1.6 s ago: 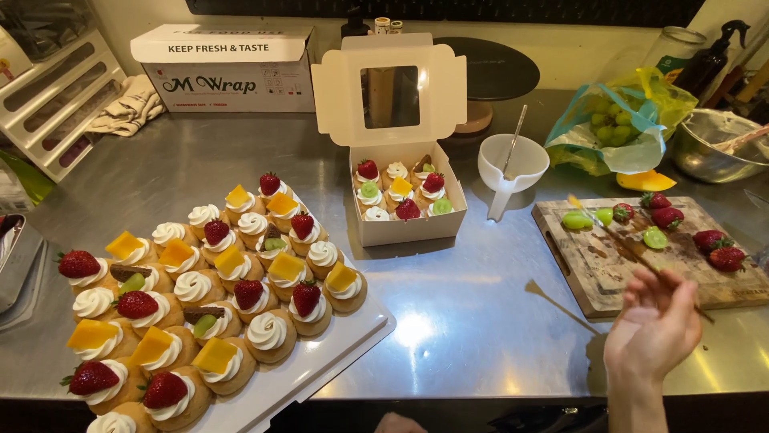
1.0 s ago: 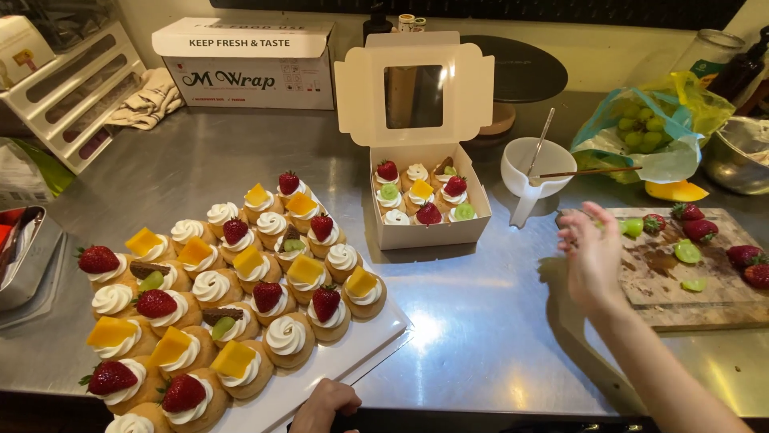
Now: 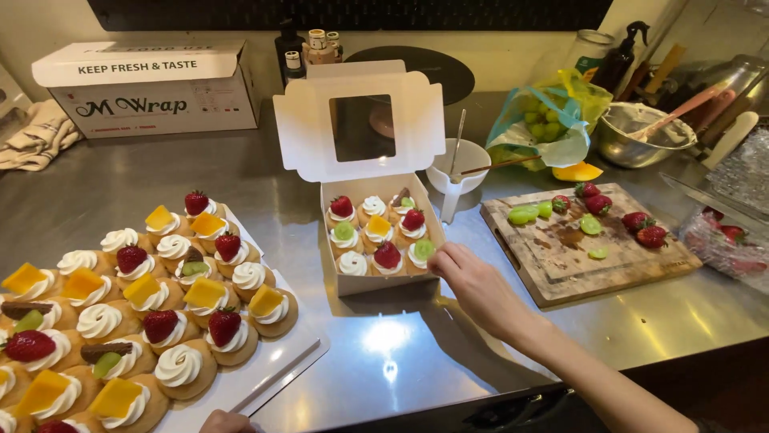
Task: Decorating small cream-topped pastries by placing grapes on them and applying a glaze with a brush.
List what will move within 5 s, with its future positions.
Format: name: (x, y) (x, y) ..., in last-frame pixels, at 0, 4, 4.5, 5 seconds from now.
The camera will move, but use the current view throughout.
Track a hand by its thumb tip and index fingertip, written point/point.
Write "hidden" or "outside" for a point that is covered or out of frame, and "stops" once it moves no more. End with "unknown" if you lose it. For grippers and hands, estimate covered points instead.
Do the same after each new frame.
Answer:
white windowed pastry box: (380, 231) (344, 205) stops
green grape half: (590, 225) (590, 225) (590, 221) (547, 233)
right hand: (437, 269)/(438, 275) (457, 282)/(453, 257) (597, 219)/(602, 217) (541, 240)/(558, 230)

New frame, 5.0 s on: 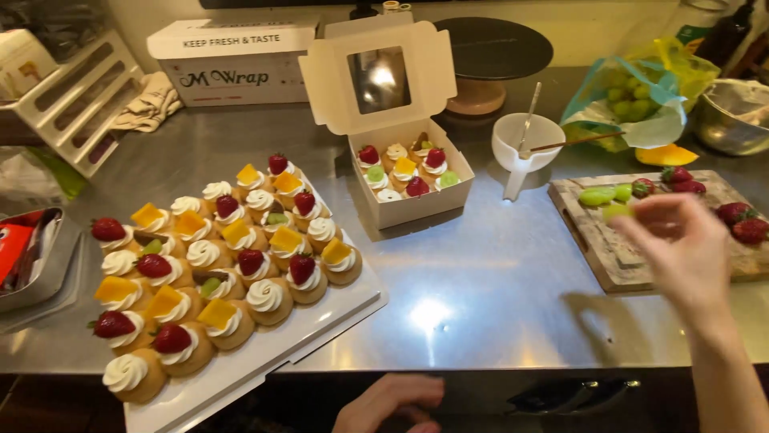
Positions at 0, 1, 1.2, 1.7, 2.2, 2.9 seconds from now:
wooden-handled glaze brush: (574, 142) (567, 135) (609, 114) (455, 320) (410, 349) (363, 314)
green grape half: (616, 213) (406, 290) (394, 292) (307, 332) (236, 376) (226, 340)
left hand: (441, 425)/(443, 394) (398, 299)/(400, 280) (389, 300)/(391, 276) (317, 334)/(314, 308) (269, 366)/(260, 336) (254, 343)/(239, 319)
right hand: (610, 220)/(630, 211) (588, 115)/(575, 127) (665, 91)/(637, 106) (545, 314)/(508, 313) (483, 335)/(456, 333) (428, 299)/(408, 299)

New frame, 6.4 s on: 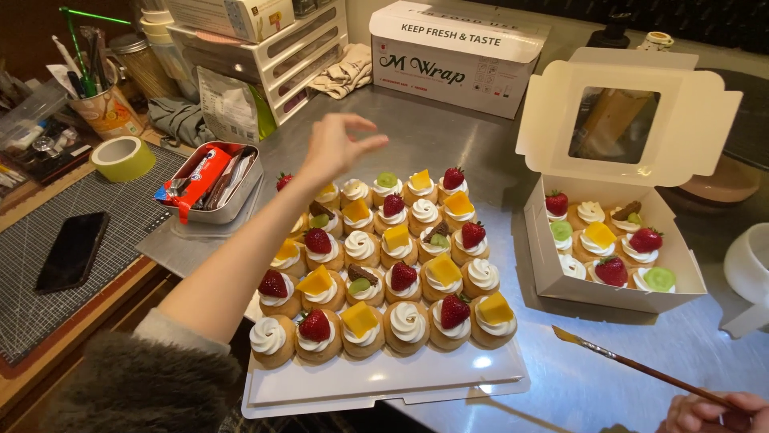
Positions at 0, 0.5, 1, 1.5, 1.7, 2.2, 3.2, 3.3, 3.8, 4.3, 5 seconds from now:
wooden-handled glaze brush: hidden outside outside outside outside outside outside outside outside (623, 427) outside
green grape half: hidden outside outside outside outside outside (400, 423) (398, 424) (398, 409) (417, 386) outside
left hand: (389, 143)/(380, 133) outside outside outside outside outside/(600, 424) outside/(386, 388) outside/(385, 391) (397, 431)/(383, 379) (415, 408)/(400, 361) outside/(405, 405)

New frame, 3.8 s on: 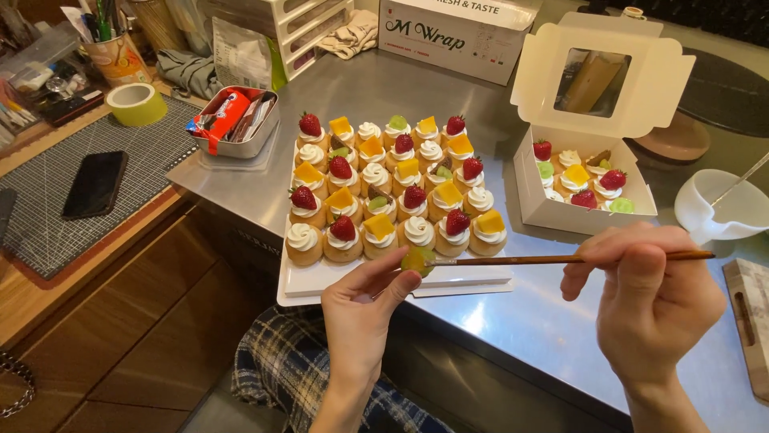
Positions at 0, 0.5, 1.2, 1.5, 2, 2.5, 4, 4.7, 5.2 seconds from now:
wooden-handled glaze brush: (565, 259) (578, 253) (595, 282) (597, 316) (603, 333) (545, 312) (581, 328) (585, 311) (557, 310)
green grape half: (417, 262) (431, 248) (439, 272) (431, 283) (441, 293) (435, 290) (431, 285) (436, 287) (449, 287)
left hand: (417, 274)/(404, 248) (430, 260)/(417, 236) (441, 290)/(424, 256) (438, 302)/(415, 271) (452, 312)/(430, 285) (435, 304)/(419, 273) (435, 301)/(414, 273) (440, 305)/(418, 272) (451, 301)/(434, 273)
right hand: (648, 249)/(602, 253) (667, 239)/(618, 251) (528, 281)/(505, 235) (485, 297)/(475, 268) (502, 300)/(479, 267) (479, 307)/(463, 279) (490, 304)/(481, 274) (483, 294)/(469, 272) (488, 301)/(475, 270)

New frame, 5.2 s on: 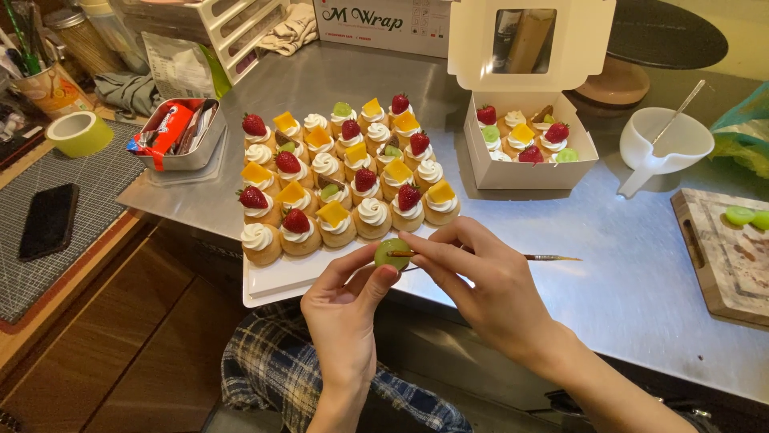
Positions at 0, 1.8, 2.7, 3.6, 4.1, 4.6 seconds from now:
wooden-handled glaze brush: (487, 256) (664, 201) (569, 205) (648, 186) (756, 138) (712, 132)
green grape half: (392, 255) (457, 237) (428, 201) (429, 163) stops
left hand: (394, 267)/(379, 245) (447, 236)/(450, 224) (428, 204)/(420, 191) (435, 159)/(429, 154) (435, 165)/(427, 152) (475, 162)/(473, 145)
right hand: (424, 260)/(406, 232) outside/(758, 207) (616, 189)/(570, 213) (723, 189)/(662, 198) outside (721, 112)/(705, 139)

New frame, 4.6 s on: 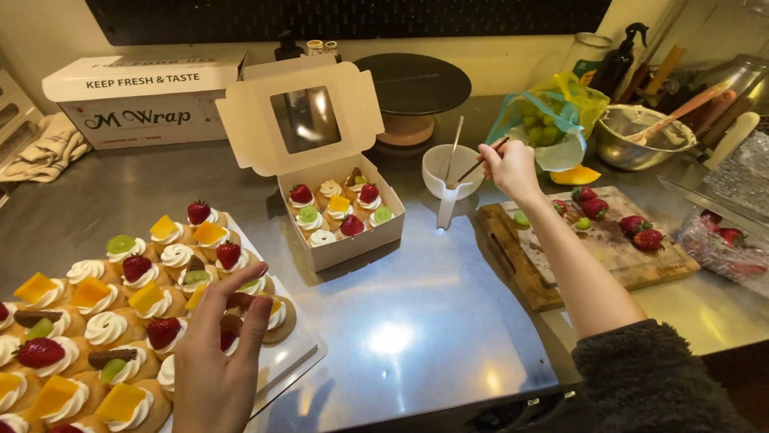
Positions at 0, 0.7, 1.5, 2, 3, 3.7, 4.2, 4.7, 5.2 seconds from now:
wooden-handled glaze brush: (481, 161) (633, 153) (628, 167) (455, 285) (312, 426) (279, 424) (311, 375) (393, 300) (373, 307)
green grape half: (520, 218) (520, 218) (535, 197) (254, 369) outside outside (148, 421) (108, 363) outside
left hand: (263, 297)/(263, 269) (564, 250)/(545, 255) (557, 211)/(535, 186) (237, 409)/(240, 359) outside outside outside/(114, 424) (94, 384)/(87, 364) outside
right hand: (479, 145)/(479, 167) (695, 153)/(654, 155) (680, 171)/(645, 168) (529, 277)/(486, 285) (343, 424)/(326, 412) (297, 409)/(290, 410) (337, 347)/(322, 363) (437, 287)/(411, 300) (409, 288)/(393, 305)

